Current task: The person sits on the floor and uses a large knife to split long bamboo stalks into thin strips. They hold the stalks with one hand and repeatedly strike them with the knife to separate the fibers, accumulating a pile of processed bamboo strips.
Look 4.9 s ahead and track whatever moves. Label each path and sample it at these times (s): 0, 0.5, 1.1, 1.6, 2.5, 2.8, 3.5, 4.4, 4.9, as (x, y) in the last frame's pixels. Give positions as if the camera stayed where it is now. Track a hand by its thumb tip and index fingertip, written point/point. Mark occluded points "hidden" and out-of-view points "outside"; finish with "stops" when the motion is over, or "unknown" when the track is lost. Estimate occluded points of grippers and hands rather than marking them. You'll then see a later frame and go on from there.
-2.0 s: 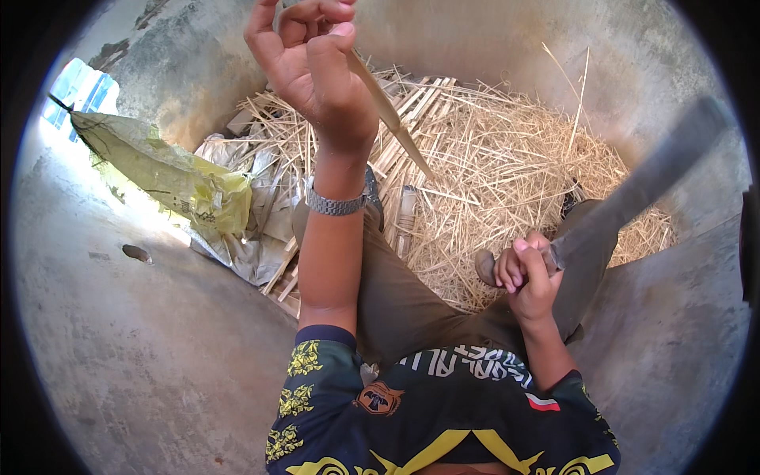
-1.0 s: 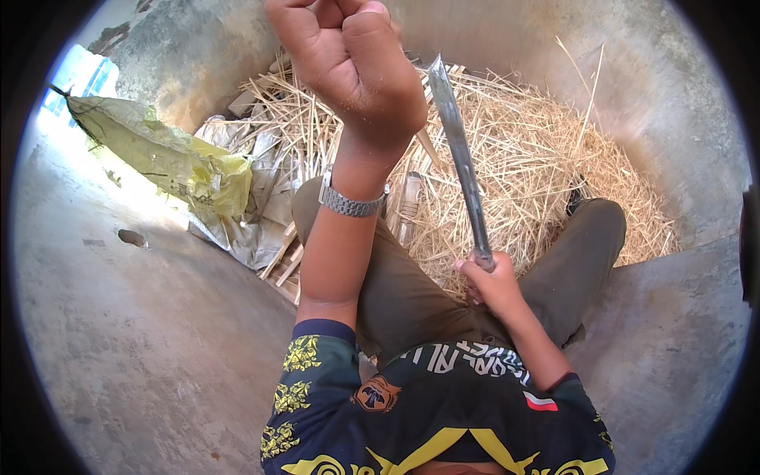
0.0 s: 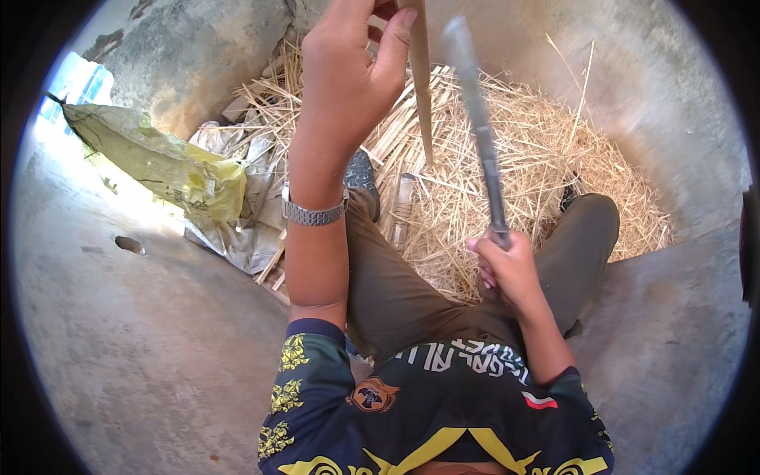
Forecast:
large knife (machete) with wooden handle: (487, 160) (460, 165) (449, 178) (613, 222) (463, 175) (553, 142) (630, 179) (616, 223) (646, 210)
long flat bamboo strip: (422, 77) (427, 75) (431, 119) (417, 89) (425, 76) (404, 77) (410, 76) (417, 129) (413, 124)
left hand: (417, 4)/outside (421, 10)/(410, 3) (424, 15)/(406, 3) (404, 9)/(398, 2) (424, 16)/(407, 3) (390, 14)/(377, 5) (392, 9)/outside (424, 13)/(418, 5) (405, 8)/(398, 5)
right hand: (473, 239)/(486, 255) (454, 246)/(467, 261) (459, 234)/(463, 241) (533, 208)/(534, 229) (459, 235)/(472, 248) (505, 220)/(522, 243) (551, 213)/(559, 230) (504, 229)/(504, 241) (578, 218)/(578, 243)

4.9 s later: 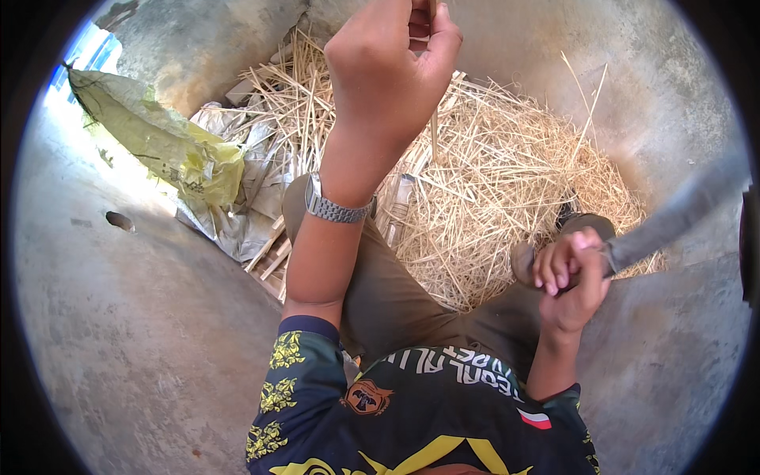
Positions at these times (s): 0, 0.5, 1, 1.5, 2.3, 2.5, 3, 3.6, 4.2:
large knife (machete) with wooden handle: (647, 235) (486, 189) (467, 189) (638, 241) (527, 183) (484, 178) (478, 187) (635, 222) (599, 192)
long flat bamboo strip: (435, 125) (442, 126) (447, 129) (452, 83) (461, 97) (446, 88) (483, 60) (456, 93) (461, 98)
left hand: (443, 8)/(437, 4) (467, 29)/(452, 17) (472, 36)/(464, 28) (461, 24)/(471, 8) (468, 31)/(465, 15) (452, 32)/(451, 17) (484, 55)/(486, 38) (456, 26)/(449, 17) (466, 43)/(455, 31)
right hand: (582, 236)/(580, 260) (475, 267)/(493, 276) (454, 256)/(461, 265) (563, 225)/(564, 252) (477, 249)/(483, 261) (469, 257)/(479, 266) (467, 241)/(478, 251) (567, 236)/(571, 262) (517, 229)/(525, 251)

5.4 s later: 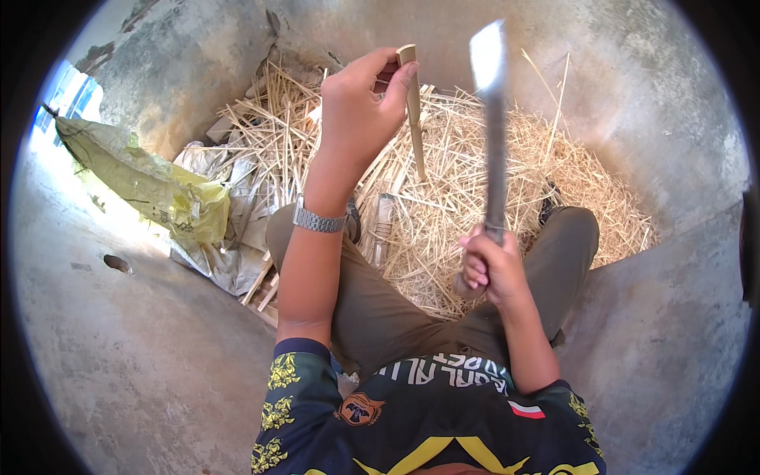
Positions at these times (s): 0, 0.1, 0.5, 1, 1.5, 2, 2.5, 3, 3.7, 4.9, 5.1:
large knife (machete) with wooden handle: (496, 164) (566, 165) (448, 196) (510, 164) (472, 151) (435, 186) (441, 194) (428, 183) (423, 185) (429, 178) (428, 180)
long flat bamboo strip: (414, 116) (410, 117) (421, 125) (412, 135) (404, 115) (404, 119) (444, 93) (416, 112) (397, 110) (404, 115) (403, 114)
left hand: (413, 68)/(407, 57) (406, 69)/(400, 58) (426, 73)/(421, 63) (408, 74)/(400, 63) (401, 57)/(391, 50) (404, 61)/(394, 54) (449, 101)/(441, 98) (414, 76)/(407, 78) (378, 61)/(371, 68) (401, 68)/(389, 63) (397, 68)/(386, 61)
right hand: (465, 239)/(483, 251) (487, 224)/(502, 248) (439, 248)/(452, 256) (459, 219)/(464, 233) (449, 218)/(461, 232) (432, 233)/(438, 245) (429, 232)/(436, 244) (423, 230)/(430, 242) (423, 227)/(429, 238) (434, 222)/(439, 235) (425, 226)/(434, 234)

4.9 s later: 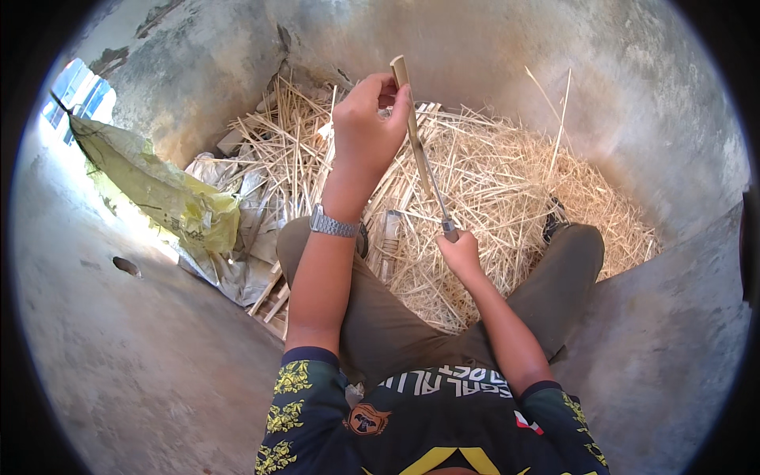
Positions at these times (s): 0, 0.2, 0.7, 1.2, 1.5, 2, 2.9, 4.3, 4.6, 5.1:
large knife (machete) with wooden handle: (436, 194) (435, 196) (450, 166) (443, 197) (441, 197) (548, 158) (445, 201) (437, 197) (523, 150) (441, 211)
right hand: (440, 236)/(445, 250) (431, 241)/(440, 249) (438, 229)/(448, 239) (443, 240)/(450, 253) (436, 243)/(443, 251) (478, 218)/(480, 236) (441, 254)/(449, 258) (434, 246)/(442, 252) (477, 208)/(475, 224) (437, 251)/(443, 258)

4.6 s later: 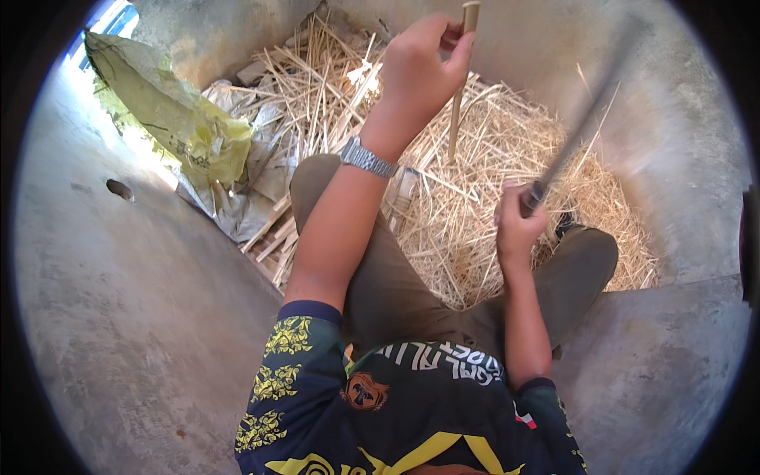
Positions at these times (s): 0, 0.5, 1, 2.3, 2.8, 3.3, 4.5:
large knife (machete) with wooden handle: (570, 142) (462, 181) (464, 174) (463, 177) (461, 188) (458, 172) (465, 180)
long flat bamboo strip: (460, 90) (466, 90) (463, 83) (469, 79) (470, 81) (459, 79) (452, 75)
left hand: (472, 38)/(461, 33) (481, 36)/(474, 30) (472, 30)/(465, 22) (467, 44)/(463, 38) (511, 72)/(490, 35) (462, 39)/(455, 28) (454, 31)/(446, 25)
right hand: (510, 187)/(505, 202) (451, 220)/(455, 228) (446, 212)/(462, 219) (446, 203)/(460, 215) (450, 221)/(455, 225) (450, 215)/(453, 220) (454, 211)/(457, 214)

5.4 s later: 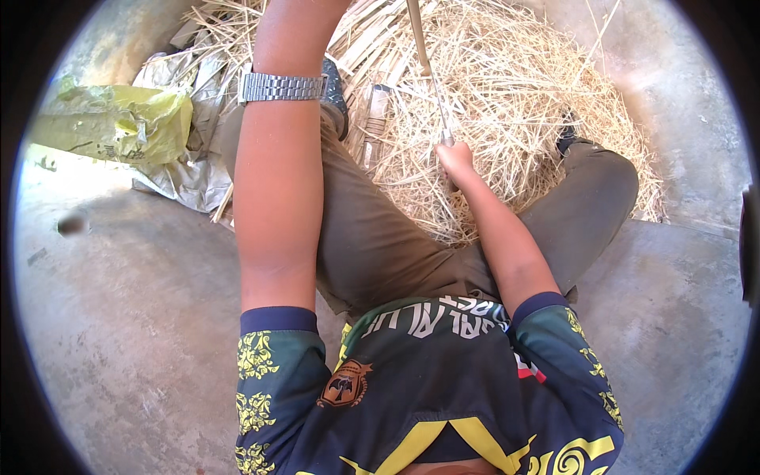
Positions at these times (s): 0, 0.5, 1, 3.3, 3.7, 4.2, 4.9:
large knife (machete) with wooden handle: (443, 119) (435, 97) (493, 48) (476, 1) (437, 109) (459, 38) (447, 86)
long flat bamboo strip: (416, 24) (388, 5) (396, 40) outside outside outside outside
right hand: (439, 148)/(442, 155) (430, 126)/(435, 135) (455, 80)/(453, 94) (449, 53)/(454, 73) (438, 145)/(442, 150) (445, 86)/(450, 93) (450, 129)/(455, 141)

